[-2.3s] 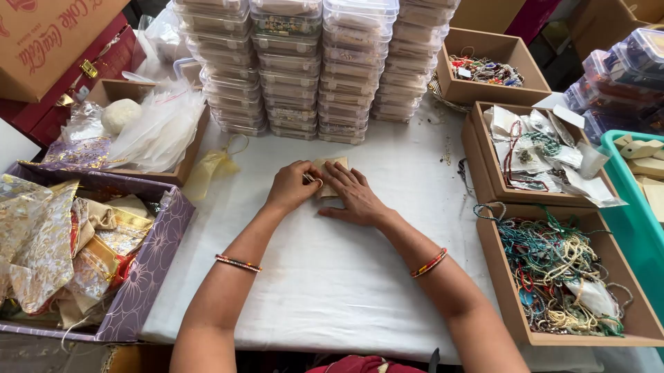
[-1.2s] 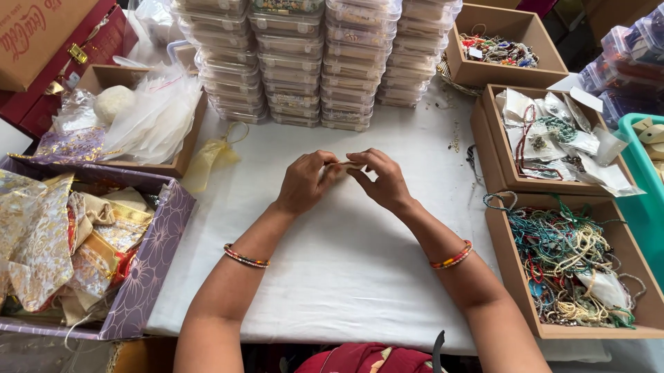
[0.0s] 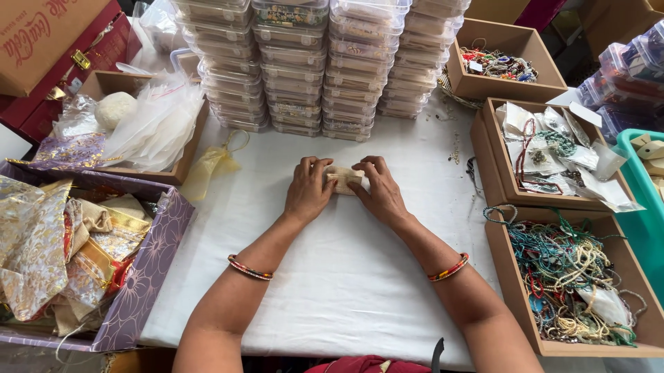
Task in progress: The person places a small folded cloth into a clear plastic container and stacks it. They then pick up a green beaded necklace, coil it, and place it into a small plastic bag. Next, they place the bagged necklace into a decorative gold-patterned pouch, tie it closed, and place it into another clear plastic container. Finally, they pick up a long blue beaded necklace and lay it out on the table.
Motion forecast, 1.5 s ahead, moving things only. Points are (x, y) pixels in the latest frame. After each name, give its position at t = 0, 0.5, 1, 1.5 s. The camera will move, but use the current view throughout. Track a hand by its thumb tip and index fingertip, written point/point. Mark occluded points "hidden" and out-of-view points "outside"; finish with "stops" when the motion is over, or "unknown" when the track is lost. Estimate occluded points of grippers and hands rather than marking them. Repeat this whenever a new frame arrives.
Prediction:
small beige folded cloth: (344, 178) (339, 182) (342, 187) (349, 191)
left hand: (334, 182)/(329, 161) (331, 184)/(330, 167) (347, 195)/(341, 180) (337, 196)/(341, 187)
right hand: (351, 185)/(357, 165) (347, 189)/(346, 167) (343, 197)/(345, 180) (345, 198)/(343, 176)

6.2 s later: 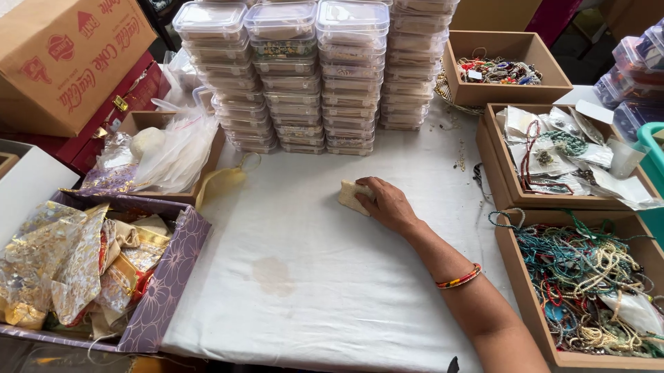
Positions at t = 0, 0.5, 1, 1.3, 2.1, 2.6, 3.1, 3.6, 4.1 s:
small beige folded cloth: (355, 197) (360, 181) (359, 168) (364, 163) (352, 173) (368, 162) (345, 200) (345, 196) (348, 206)
clear plastic container with red dot: hidden (309, 198) (344, 195) (346, 205) (335, 191) (348, 197) (346, 199) (345, 194) (348, 200)
left hand: (60, 311)/(46, 263) (304, 203)/(293, 179) (337, 210)/(333, 177) (344, 224)/(335, 202) (339, 201)/(318, 175) (344, 223)/(329, 164) (345, 223)/(335, 186) (348, 220)/(336, 182) (340, 201)/(334, 196)
right hand: (357, 196)/(359, 184) (371, 180)/(370, 176) (362, 185)/(360, 174) (368, 177)/(364, 169) (354, 192)/(357, 183) (370, 177)/(368, 173) (354, 196)/(348, 187) (350, 196)/(354, 184) (352, 196)/(355, 193)

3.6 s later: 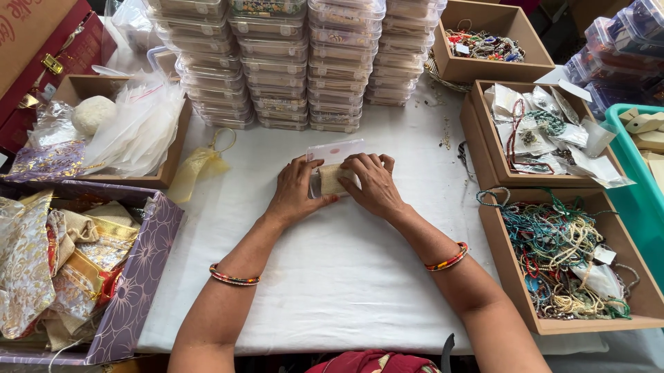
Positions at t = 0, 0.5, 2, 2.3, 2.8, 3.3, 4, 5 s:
small beige folded cloth: (335, 180) (337, 191) (336, 187) (341, 188) (336, 185) (337, 194) (336, 200) hidden
clear plastic container with red dot: (334, 178) (337, 185) (338, 184) (337, 186) (335, 182) (335, 187) (336, 199) (349, 174)
left hand: (338, 205)/(323, 164) (328, 185)/(320, 179) (333, 203)/(319, 153) (328, 184)/(308, 161) (332, 184)/(320, 165) (330, 185)/(326, 180) (336, 224)/(332, 183) (334, 206)/(327, 160)
right hand: (341, 181)/(344, 167) (342, 180)/(345, 176) (344, 189)/(346, 157) (357, 167)/(369, 166) (342, 190)/(340, 171) (340, 187)/(344, 182) (339, 223)/(341, 191) (365, 187)/(362, 164)

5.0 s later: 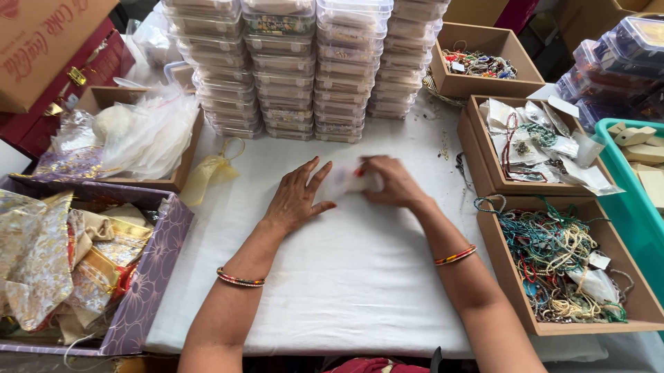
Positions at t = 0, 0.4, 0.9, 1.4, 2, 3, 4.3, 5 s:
clear plastic container with red dot: (351, 179) (387, 131) (388, 126) stops
green beaded necklace: hidden hidden hidden (553, 199) (560, 167) (542, 212) (331, 193) (330, 179)
left hand: (336, 211)/(330, 166) (331, 204)/(322, 179) (331, 203)/(323, 176) (332, 201)/(324, 175) (329, 200)/(322, 175) (329, 199)/(322, 175) (292, 168)/(285, 161) (307, 184)/(300, 178)
right hand: (366, 194)/(363, 171) (394, 144)/(393, 126) (392, 158)/(407, 118) (560, 203)/(570, 178) (580, 167)/(576, 160) (559, 201)/(566, 194) (362, 173)/(366, 156) (350, 169)/(351, 158)

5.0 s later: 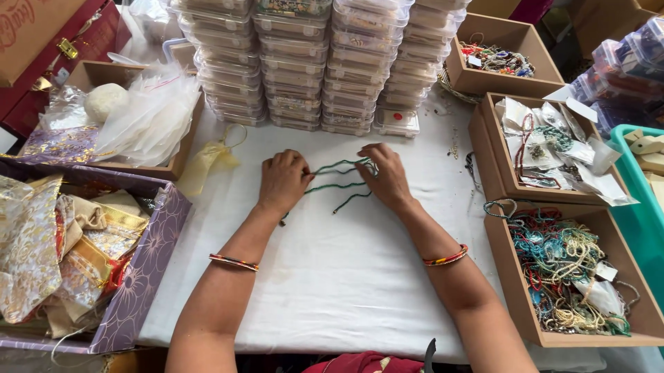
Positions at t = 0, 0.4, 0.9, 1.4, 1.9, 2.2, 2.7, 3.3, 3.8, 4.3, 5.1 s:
green beaded necklace: (338, 174) (341, 183) (346, 187) (345, 168) (354, 153) (353, 151) (375, 156) (348, 162) (364, 173) (339, 152) (358, 176)
left hand: (314, 178)/(306, 172) (317, 184)/(321, 178) (330, 192)/(327, 183) (334, 158)/(333, 156) (329, 149)/(325, 154) (317, 140)/(318, 155) (355, 166)/(348, 161) (339, 152)/(348, 157) (349, 166)/(351, 171) (329, 146)/(341, 143) (356, 171)/(355, 181)
right hand: (359, 165)/(361, 153) (341, 189)/(333, 164) (343, 189)/(337, 172) (348, 175)/(356, 161) (394, 145)/(399, 136) (397, 146)/(402, 137) (352, 178)/(352, 153) (355, 171)/(357, 166) (357, 166)/(364, 158) (354, 171)/(353, 161) (362, 162)/(369, 162)

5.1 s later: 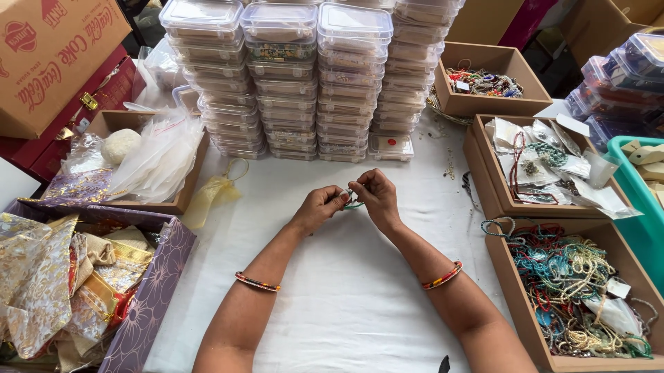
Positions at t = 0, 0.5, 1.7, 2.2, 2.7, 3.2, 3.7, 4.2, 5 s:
green beaded necklace: (349, 198) (329, 183) (333, 187) (340, 186) (334, 181) (333, 184) (341, 196) (336, 186) (328, 188)
left hand: (346, 193)/(347, 203) (317, 173)/(332, 178) (329, 182)/(333, 187) (336, 184)/(345, 186) (338, 184)/(340, 178) (336, 183)/(336, 185) (341, 191)/(343, 194) (340, 184)/(342, 185) (335, 181)/(327, 191)
right hand: (352, 183)/(359, 183) (340, 200)/(336, 186) (339, 195)/(337, 197) (348, 190)/(351, 185) (346, 197)/(349, 189) (348, 193)/(352, 183) (352, 193)/(348, 177) (347, 192)/(352, 184) (345, 204)/(343, 203)

